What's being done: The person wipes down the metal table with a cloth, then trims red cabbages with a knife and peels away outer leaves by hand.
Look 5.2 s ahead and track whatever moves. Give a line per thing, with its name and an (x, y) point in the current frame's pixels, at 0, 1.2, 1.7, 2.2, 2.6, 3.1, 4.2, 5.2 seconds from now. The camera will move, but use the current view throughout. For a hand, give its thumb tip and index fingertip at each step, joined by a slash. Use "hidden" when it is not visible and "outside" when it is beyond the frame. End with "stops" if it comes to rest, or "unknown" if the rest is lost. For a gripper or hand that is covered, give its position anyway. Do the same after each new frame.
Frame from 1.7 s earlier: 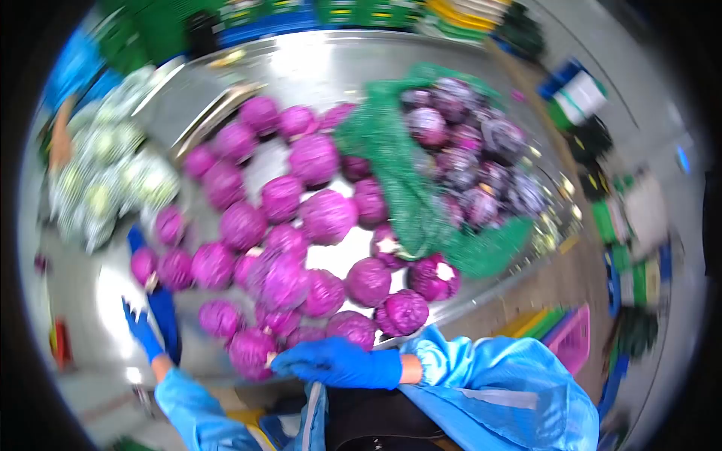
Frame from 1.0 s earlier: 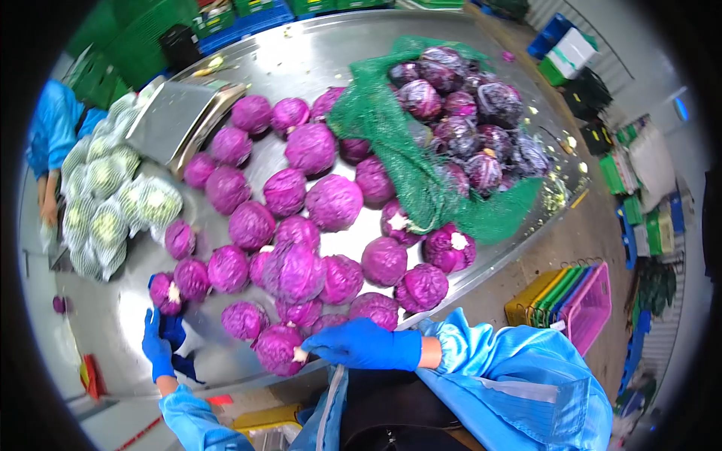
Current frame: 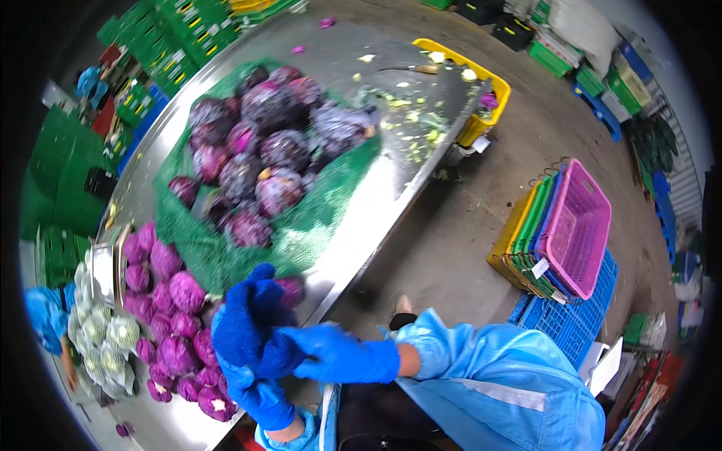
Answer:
blue cloth: (254, 321) (406, 70) (359, 169) (415, 106) (417, 111) (417, 111) (407, 66) (478, 60)
curved knife with wooden handle: (412, 69) (412, 69) (412, 69) (412, 69) (405, 61) (318, 105) (291, 116) (289, 121)
green mesh bag of red cabbages: (254, 169) (248, 154) (253, 158) (247, 168) (249, 164) (260, 149) (266, 161) (264, 155)
pile of pale green vegetable scraps: (420, 135) (420, 135) (420, 135) (450, 92) (444, 99) (444, 99) hidden hidden
left hand: (240, 376)/(228, 335) (268, 109)/(272, 109) (267, 121)/(267, 122) (272, 142)/(272, 142) (271, 124)/(271, 125) (309, 110)/(318, 113) (288, 103)/(295, 109) (285, 110)/(296, 114)
right hand: (289, 379)/(272, 339) (437, 129)/(418, 99) (367, 203)/(345, 187) (428, 105)/(412, 95) (413, 70)/(409, 66) (360, 107)/(348, 92) (419, 69)/(406, 66) (461, 43)/(455, 41)

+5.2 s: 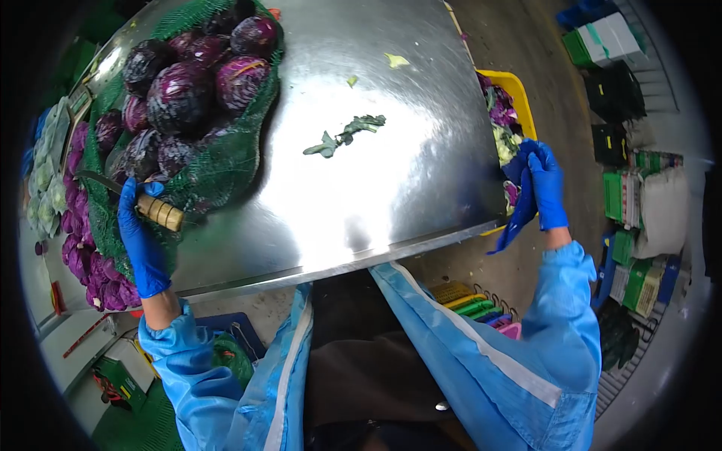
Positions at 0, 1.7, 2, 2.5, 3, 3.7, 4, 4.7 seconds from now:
blue cloth: (521, 192) (315, 185) (436, 109) (547, 168) (451, 184) (240, 355) (225, 307) hidden
curved knife with wooden handle: (133, 197) (146, 230) (161, 240) (207, 265) (189, 349) (251, 413) (268, 405) (207, 368)
green mesh bag of red cabbages: (180, 130) (180, 112) (178, 123) (182, 137) stops
left hand: (129, 184)/(145, 185) (136, 225)/(134, 206) (144, 226)/(155, 234) (187, 257)/(191, 241) (181, 344)/(199, 336) (245, 412)/(251, 405) (265, 403)/(270, 399) (209, 363)/(209, 350)
right hand: (525, 159)/(521, 146) (312, 218)/(296, 205) (451, 115)/(436, 97) (569, 165)/(571, 158) (493, 208)/(494, 173) (222, 345)/(224, 344) (217, 290)/(211, 295) (220, 354)/(217, 344)

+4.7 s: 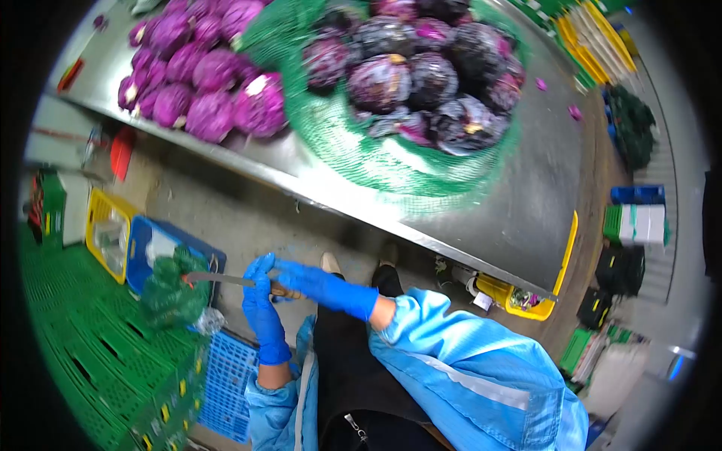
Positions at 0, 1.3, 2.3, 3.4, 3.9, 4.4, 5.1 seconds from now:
curved knife with wooden handle: (243, 282) (555, 245) (569, 233) (550, 236) (534, 215) (559, 237) (562, 219)
round red cabbage: (474, 51) (494, 54) (543, 166) (541, 212) (536, 209) (543, 230) (543, 225)
left hand: (262, 277)/(269, 261) (512, 80)/(501, 30) (549, 188)/(569, 164) (553, 231)/(561, 189) (554, 219)/(552, 182) (553, 250)/(564, 208) (553, 251)/(559, 202)
right hand: (285, 275)/(273, 262) (543, 264)/(543, 258) (560, 252)/(557, 244) (549, 247)/(550, 246) (530, 226)/(531, 224) (551, 255)/(566, 236) (560, 235)/(564, 222)

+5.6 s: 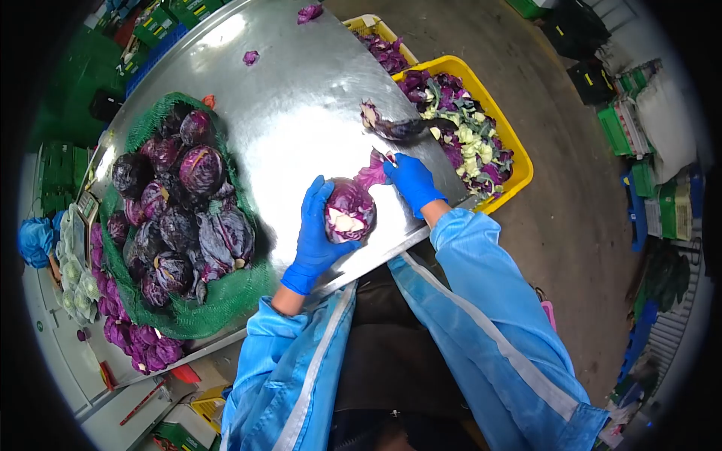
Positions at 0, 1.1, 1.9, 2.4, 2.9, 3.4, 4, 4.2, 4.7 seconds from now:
curved knife with wooden handle: (389, 159) (386, 141) (337, 142) (349, 161) (386, 159) (390, 147) (361, 151) (358, 155) (401, 130)
round red cabbage: (347, 211) (342, 196) (348, 185) (344, 189) (348, 189) (355, 187) (360, 171) (362, 167) (364, 178)
purple cabbage leaf: (372, 173) (392, 214) hidden hidden hidden hidden hidden hidden hidden
purple cabbage leaf: hidden (376, 153) (418, 108) stops
left hand: (361, 238)/(330, 182) (355, 220)/(312, 177) (366, 192)/(318, 155) (358, 207)/(316, 159) (369, 209)/(322, 169) (372, 211)/(336, 166) (382, 189)/(335, 145) (383, 187)/(339, 140) (374, 207)/(345, 147)
right hand: (377, 163)/(387, 155) (383, 148)/(395, 145) (347, 163)/(357, 153) (356, 180)/(360, 153) (371, 164)/(374, 158) (382, 148)/(391, 146) (370, 173)/(382, 142) (369, 174)/(380, 145) (402, 155)/(416, 137)

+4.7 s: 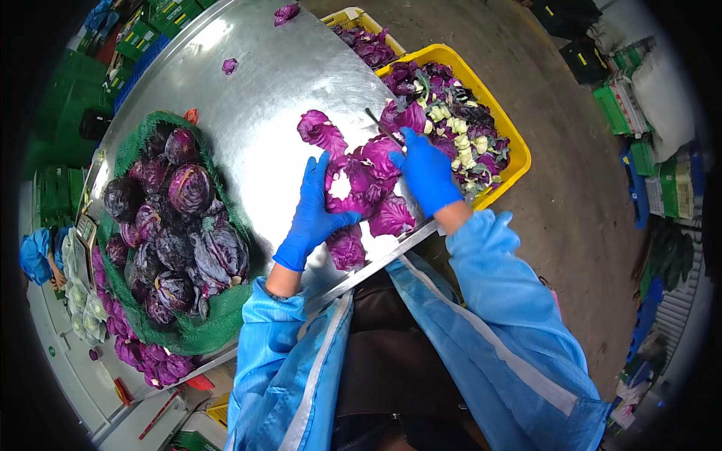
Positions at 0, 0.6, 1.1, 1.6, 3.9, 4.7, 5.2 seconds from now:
curved knife with wooden handle: (387, 132) (347, 145) (333, 163) (342, 163) (379, 120) (272, 207) (337, 194)
round red cabbage: (351, 187) (354, 191) (342, 207) (349, 235) (308, 221) (268, 250) (225, 264)
left hand: (364, 217)/(329, 156) (373, 212)/(327, 158) (361, 218)/(318, 190) (359, 251)/(329, 213) (316, 206)/(333, 187) (249, 253)/(244, 237) (195, 278)/(201, 256)
right hand: (389, 158)/(404, 137) (341, 156)/(356, 142) (353, 184)/(350, 152) (360, 182)/(362, 170) (387, 151)/(384, 125) (283, 248)/(290, 228) (333, 214)/(336, 198)

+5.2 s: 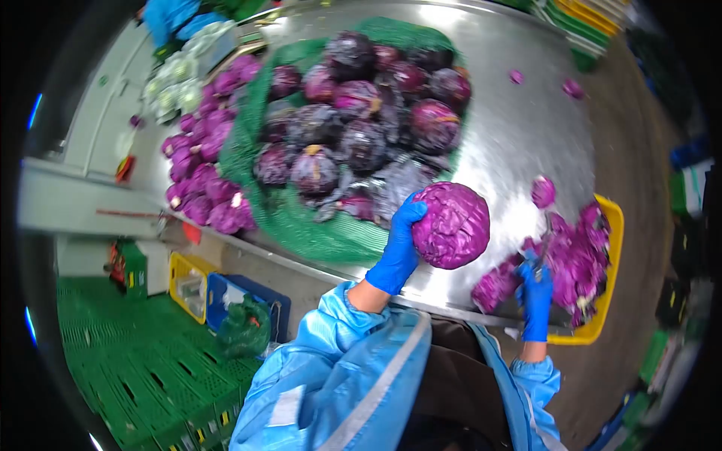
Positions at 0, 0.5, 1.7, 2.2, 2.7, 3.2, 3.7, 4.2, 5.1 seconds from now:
curved knife with wooden handle: (537, 259) (547, 262) (513, 245) (520, 270) (506, 260) (530, 273) (589, 259) (543, 242) (533, 232)
round red cabbage: (449, 225) (193, 163) hidden hidden hidden hidden hidden hidden hidden
red cabbage with loose grayish leaves: (400, 189) (400, 189) (467, 225) (499, 239) (499, 237) (508, 249) (493, 241) (519, 246) (521, 246)
large dark purple outer leaf: hidden hidden hidden hidden hidden hidden (568, 244) (589, 260) hidden
left hand: (412, 205)/(421, 193) (174, 171)/(187, 166) (473, 235)/(470, 191) (508, 254)/(504, 211) (510, 245)/(502, 205) (518, 261)/(511, 220) (491, 255)/(492, 214) (524, 275)/(515, 216) (533, 274)/(532, 219)
right hand: (525, 268)/(530, 259) (534, 271)/(535, 265) (493, 256)/(496, 236) (515, 276)/(520, 271) (501, 264)/(505, 264) (525, 277)/(548, 253) (573, 270)/(587, 259) (533, 261)/(546, 244) (537, 250)/(544, 236)

